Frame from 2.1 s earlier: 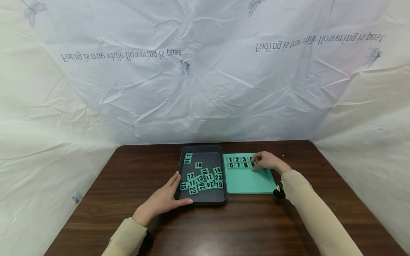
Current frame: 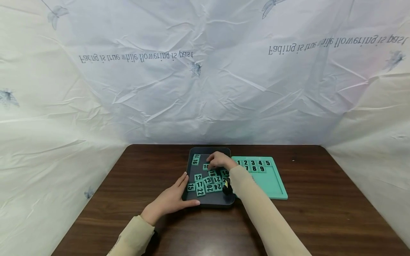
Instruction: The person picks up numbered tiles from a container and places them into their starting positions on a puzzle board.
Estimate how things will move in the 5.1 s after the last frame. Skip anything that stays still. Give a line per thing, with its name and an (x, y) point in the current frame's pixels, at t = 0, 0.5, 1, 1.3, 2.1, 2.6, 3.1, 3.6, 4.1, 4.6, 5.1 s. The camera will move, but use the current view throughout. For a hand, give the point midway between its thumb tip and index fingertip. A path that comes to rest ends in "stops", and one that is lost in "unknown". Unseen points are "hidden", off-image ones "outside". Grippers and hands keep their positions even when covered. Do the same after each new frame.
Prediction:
green tile number 10: (206, 166) (206, 166) (211, 157) (225, 148) (270, 159) (271, 168) stops
right hand: (208, 166) (207, 168) (213, 157) (227, 148) (272, 160) (274, 169) (273, 169) (269, 164) (242, 153) (214, 150) (201, 156)

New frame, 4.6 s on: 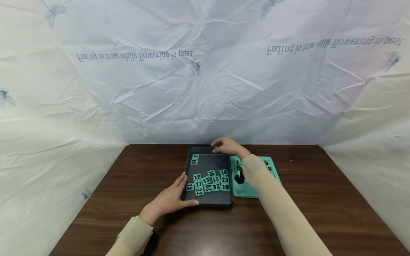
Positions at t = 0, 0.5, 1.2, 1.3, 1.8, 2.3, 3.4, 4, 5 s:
green tile number 11: (195, 156) (195, 156) (197, 157) (196, 158) (195, 160) (196, 161) (239, 167) (239, 174) (239, 174)
right hand: (213, 149) (200, 155) (197, 159) (197, 159) (194, 159) (198, 161) (242, 167) (240, 175) (217, 159)

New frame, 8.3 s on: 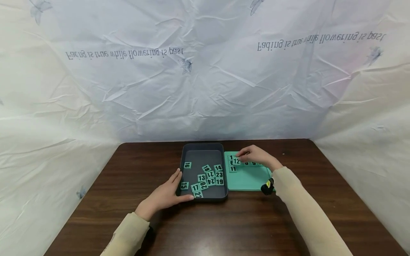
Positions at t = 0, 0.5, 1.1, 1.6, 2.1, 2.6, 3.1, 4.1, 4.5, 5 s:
green tile number 12: (237, 161) (242, 169) stops
green tile number 13: (201, 178) (201, 178) (201, 178) (201, 178) (201, 178) (201, 178) (200, 178) (201, 178) (201, 175) (208, 167)
right hand: (240, 159) (246, 166) (243, 165) (242, 160) (220, 150) (200, 165) (200, 178) (201, 176) (202, 172) (209, 163)

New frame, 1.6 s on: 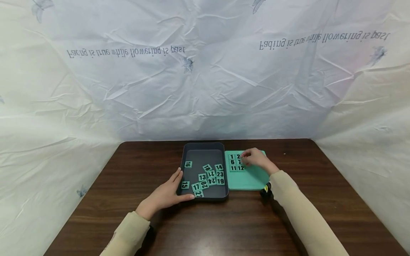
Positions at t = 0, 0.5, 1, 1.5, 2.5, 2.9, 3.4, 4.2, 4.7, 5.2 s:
green tile number 13: (202, 177) (202, 177) (202, 177) (201, 177) (201, 178) (202, 174) (209, 167) (248, 162) (251, 168) (249, 169)
right hand: (243, 160) (221, 150) (201, 164) (201, 178) (202, 176) (202, 171) (210, 162) (251, 158) (253, 164) (251, 169)

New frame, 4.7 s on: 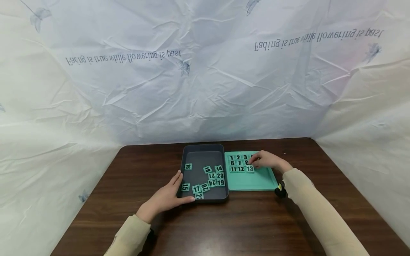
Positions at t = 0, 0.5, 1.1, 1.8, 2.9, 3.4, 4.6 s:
green tile number 14: (218, 169) (218, 169) (218, 169) (218, 169) (218, 169) (217, 169) (203, 172)
right hand: (252, 164) (251, 170) (250, 171) (247, 159) (214, 161) (219, 167) (205, 172)

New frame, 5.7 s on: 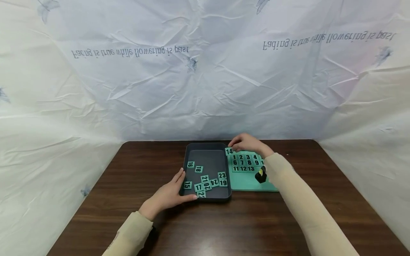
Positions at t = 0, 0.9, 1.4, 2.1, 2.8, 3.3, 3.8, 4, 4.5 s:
green tile number 14: (229, 151) (261, 167) (260, 168) stops
right hand: (232, 147) (264, 163) (263, 164) (262, 168) (240, 149) (202, 157) (189, 180) (189, 183) (190, 184)

